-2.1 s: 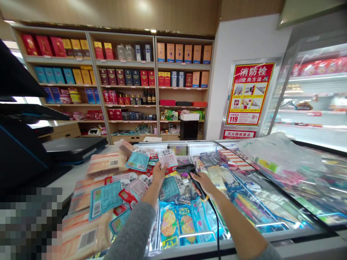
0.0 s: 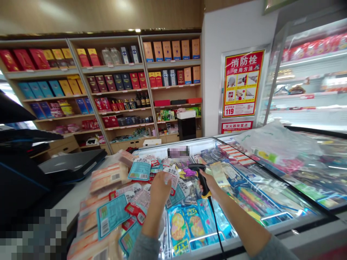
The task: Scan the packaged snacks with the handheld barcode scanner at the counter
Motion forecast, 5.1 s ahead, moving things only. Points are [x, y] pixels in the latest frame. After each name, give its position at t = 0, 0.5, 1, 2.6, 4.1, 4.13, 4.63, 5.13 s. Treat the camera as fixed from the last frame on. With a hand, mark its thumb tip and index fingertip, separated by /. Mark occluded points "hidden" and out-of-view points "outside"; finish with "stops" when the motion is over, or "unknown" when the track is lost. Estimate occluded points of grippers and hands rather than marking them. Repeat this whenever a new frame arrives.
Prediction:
black and yellow barcode scanner: [201, 173] [193, 178] [165, 196] hidden [235, 162] [236, 161] [243, 159] [244, 159]
red and white snack packet: [139, 205] [143, 205] [147, 204] [209, 155] [207, 155] [208, 155] [218, 157] [229, 158]
left hand: [167, 180]/[170, 176] [136, 223]/[138, 218] [141, 213]/[136, 201] [211, 161]/[204, 156] stops
right hand: [199, 169]/[199, 177] [189, 173]/[192, 184] [162, 192]/[164, 201] unknown

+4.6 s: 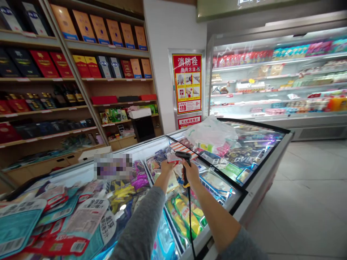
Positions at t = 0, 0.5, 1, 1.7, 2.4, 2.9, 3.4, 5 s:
black and yellow barcode scanner: [185, 161] [186, 161] [147, 182] [111, 201] [139, 188] [135, 192] [134, 194] [187, 154]
red and white snack packet: [84, 225] [84, 225] [88, 229] [84, 210] [103, 189] [104, 190] [103, 191] [177, 157]
red and white snack packet: [164, 163] [175, 162] [175, 162] [175, 162] [175, 162] [175, 162] [175, 162] hidden
right hand: [182, 157]/[184, 165] [182, 158]/[185, 166] [143, 181]/[149, 187] [106, 200]/[115, 205] [136, 187]/[141, 192] [130, 196]/[139, 198] [130, 197]/[138, 200] [184, 153]/[186, 160]

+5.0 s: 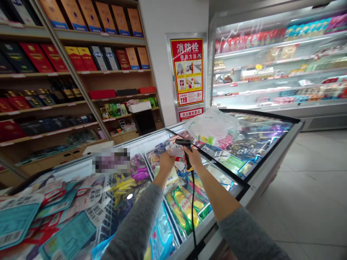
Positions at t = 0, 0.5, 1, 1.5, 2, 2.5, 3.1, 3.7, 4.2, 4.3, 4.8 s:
black and yellow barcode scanner: [185, 147] [136, 178] [56, 258] [49, 257] [120, 190] [115, 194] [113, 203] [113, 202] [122, 188] [126, 183] [183, 147]
red and white snack packet: [175, 150] [175, 157] [175, 157] [175, 157] [175, 157] [175, 157] [175, 157] [175, 157] [175, 157] [175, 157] hidden
blue and white snack packet: [73, 235] [73, 235] outside outside [74, 200] [68, 196] [67, 200] [69, 199] [82, 190] [91, 188] [168, 151]
left hand: [175, 156]/[174, 152] [77, 221]/[78, 216] outside unknown
right hand: [181, 146]/[184, 153] [130, 178]/[140, 183] outside/[72, 257] outside/[65, 254] [111, 193]/[125, 192] [108, 197]/[122, 199] [106, 210]/[119, 209] [107, 209]/[121, 210] [117, 194]/[127, 196] [121, 188]/[131, 192] [179, 146]/[181, 154]

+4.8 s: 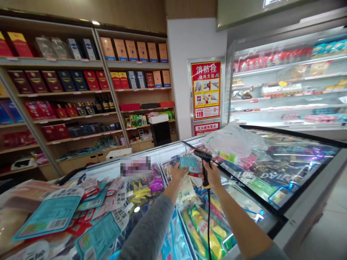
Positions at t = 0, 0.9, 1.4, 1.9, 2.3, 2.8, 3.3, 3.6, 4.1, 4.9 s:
black and yellow barcode scanner: [205, 161] [140, 197] [131, 208] [143, 194] [123, 221] [123, 222] [126, 219] [143, 203] [217, 169] [137, 201]
blue and white snack packet: [189, 163] [195, 169] stops
blue and white snack packet: [101, 235] [101, 235] [101, 250] [88, 206] [87, 213] [86, 212] [87, 213] [112, 203] [195, 163] [213, 179]
left hand: [190, 167]/[187, 163] [104, 240]/[92, 228] [106, 247]/[90, 240] [92, 200]/[90, 203] [88, 207]/[89, 204] [88, 207]/[89, 203] [91, 208]/[89, 204] [112, 201]/[109, 199] [193, 166]/[192, 158] outside
right hand: [202, 159]/[203, 168] [134, 198]/[141, 204] [125, 211]/[134, 214] [138, 196]/[144, 202] [116, 228]/[128, 233] [117, 232]/[129, 234] [119, 229]/[131, 233] [136, 208]/[146, 214] [213, 167]/[216, 175] [130, 208]/[141, 214]

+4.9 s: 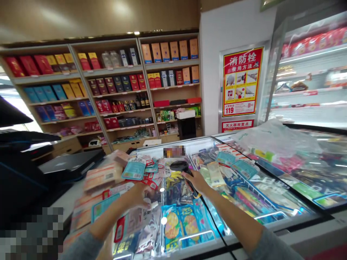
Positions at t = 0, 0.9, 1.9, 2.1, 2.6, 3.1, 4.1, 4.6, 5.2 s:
black and yellow barcode scanner: [183, 170] [179, 169] [177, 179] [178, 180] [179, 179] [210, 161] [237, 159] [158, 183] [164, 177]
red and white snack packet: [129, 220] hidden [155, 168] [155, 169] [157, 170] [180, 161] [222, 164] [242, 165] [242, 165]
blue and white snack packet: [106, 206] [106, 206] [106, 206] [106, 206] [106, 206] [106, 206] [106, 206] [117, 227] [123, 197]
right hand: [180, 173]/[186, 179] [177, 169]/[180, 175] [176, 183]/[182, 188] [176, 183]/[183, 188] [177, 182]/[183, 188] [209, 161]/[210, 169] [234, 158]/[234, 167] [154, 186]/[160, 193] [162, 179]/[167, 184]

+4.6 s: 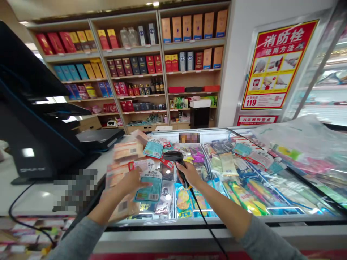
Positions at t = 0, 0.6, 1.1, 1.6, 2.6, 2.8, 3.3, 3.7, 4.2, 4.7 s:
black and yellow barcode scanner: [177, 161] [184, 156] [198, 153] [198, 157] [201, 157] [201, 157] [200, 157] [217, 152] [273, 151] [242, 144]
blue and white snack packet: [149, 187] [159, 163] [175, 147] [175, 147] [176, 148] [176, 148] [176, 148] [207, 147] [247, 145] [250, 154]
left hand: [146, 177]/[141, 170] [157, 159]/[155, 159] [171, 147]/[170, 145] stops
right hand: [174, 163]/[179, 170] [183, 157]/[185, 164] [198, 154]/[199, 160] [198, 160]/[200, 166] [201, 158]/[202, 164] [201, 158]/[203, 164] [201, 158]/[203, 164] [214, 152]/[214, 160] [271, 148]/[267, 157] [241, 143]/[239, 152]

